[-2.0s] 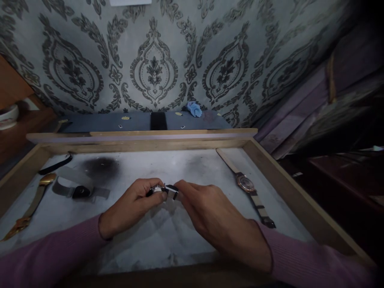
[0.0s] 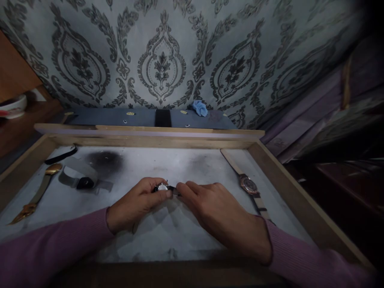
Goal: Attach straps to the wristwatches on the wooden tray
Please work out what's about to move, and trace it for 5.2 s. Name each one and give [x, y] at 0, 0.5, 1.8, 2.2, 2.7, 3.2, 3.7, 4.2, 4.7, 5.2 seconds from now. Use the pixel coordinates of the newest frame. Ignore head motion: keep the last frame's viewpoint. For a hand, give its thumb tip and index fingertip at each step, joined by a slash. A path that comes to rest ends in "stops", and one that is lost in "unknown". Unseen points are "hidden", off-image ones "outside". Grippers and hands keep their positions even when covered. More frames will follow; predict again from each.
flat black blade tool: [173, 189] [172, 191] [186, 190] [187, 187] [191, 184] [191, 185] [191, 182] [191, 185] [190, 184] [190, 179]
right hand: [193, 196]/[184, 200] [193, 196]/[182, 199] [179, 197]/[173, 195] [176, 195]/[171, 191] [175, 191]/[171, 192] [175, 192]/[171, 195] [176, 191]/[172, 189] [174, 192]/[169, 194] [175, 191]/[168, 193] [173, 187]/[174, 182]

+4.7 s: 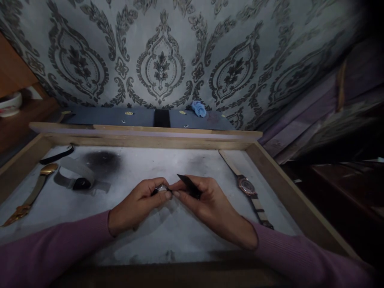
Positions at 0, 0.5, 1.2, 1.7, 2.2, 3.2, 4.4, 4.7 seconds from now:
flat black blade tool: [189, 185] [188, 180] [183, 179] [178, 178] [179, 179] stops
left hand: [177, 193]/[173, 201] [174, 189]/[168, 197] [170, 184]/[164, 192] [175, 194]/[170, 204] [175, 197]/[171, 195] [176, 194]/[172, 191] [179, 199]/[169, 210] [176, 199]/[171, 207]
right hand: [173, 192]/[166, 194] [171, 188]/[173, 183] [196, 190]/[178, 177] [168, 191]/[178, 194] [170, 193]/[175, 200] [172, 192]/[176, 199] [173, 197]/[177, 203] [173, 194]/[176, 201]

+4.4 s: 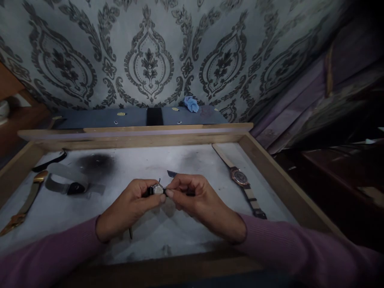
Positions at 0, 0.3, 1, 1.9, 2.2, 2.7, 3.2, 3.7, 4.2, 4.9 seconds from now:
flat black blade tool: [173, 174] [173, 174] [172, 174] [172, 174] [177, 176] [172, 175] [171, 179] [171, 184] [169, 184] [167, 189]
right hand: [164, 193]/[169, 199] [165, 191]/[168, 197] [165, 192]/[171, 195] [167, 182]/[168, 197] [185, 179]/[175, 176] [186, 179]/[175, 175] [183, 176]/[177, 179] [178, 187]/[178, 195] [177, 189]/[172, 194] [170, 191]/[168, 200]

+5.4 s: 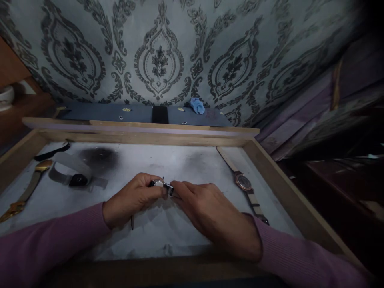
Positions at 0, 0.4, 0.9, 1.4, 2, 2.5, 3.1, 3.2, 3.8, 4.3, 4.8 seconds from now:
flat black blade tool: [169, 186] [169, 187] [171, 186] [177, 177] [174, 184] [173, 184] [168, 183] [168, 183] [170, 184] [176, 185] [177, 179]
right hand: [180, 199]/[174, 198] [183, 197]/[174, 199] [168, 194]/[169, 194] [177, 178]/[183, 190] [177, 181]/[178, 196] [170, 194]/[170, 196] [180, 194]/[167, 195] [180, 193]/[167, 195] [175, 191]/[166, 191] [171, 189]/[165, 190] [165, 186]/[170, 185]

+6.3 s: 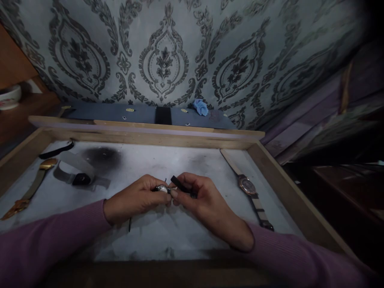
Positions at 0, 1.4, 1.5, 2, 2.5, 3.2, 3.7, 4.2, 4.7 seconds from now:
small silver wristwatch with black strap: [163, 189] [159, 199] [159, 198] [162, 190] [163, 188] [162, 187] [166, 187] stops
flat black blade tool: [181, 185] [182, 186] [182, 185] [182, 182] [183, 180] [186, 176] stops
left hand: [173, 200]/[173, 206] [168, 196]/[164, 213] [169, 195]/[164, 212] [168, 195]/[163, 208] [169, 191]/[164, 206] [166, 183]/[162, 199] [169, 181]/[169, 199] stops
right hand: [170, 191]/[174, 198] [168, 196]/[173, 204] [167, 196]/[172, 202] [168, 192]/[169, 194] [168, 190]/[170, 190] [172, 183]/[174, 189] [173, 180]/[173, 184] [172, 182]/[173, 186] [172, 183]/[171, 189]

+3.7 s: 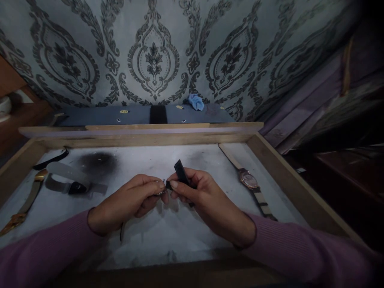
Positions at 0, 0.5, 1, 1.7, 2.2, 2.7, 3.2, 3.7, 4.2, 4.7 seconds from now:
left hand: [165, 183]/[166, 202] [165, 184]/[167, 202] [167, 185]/[167, 204] [168, 183]/[167, 204] [167, 182]/[167, 202] [170, 181]/[162, 199] [174, 188]/[169, 193] [174, 190]/[168, 199] [171, 188]/[167, 197] [169, 191]/[165, 198]

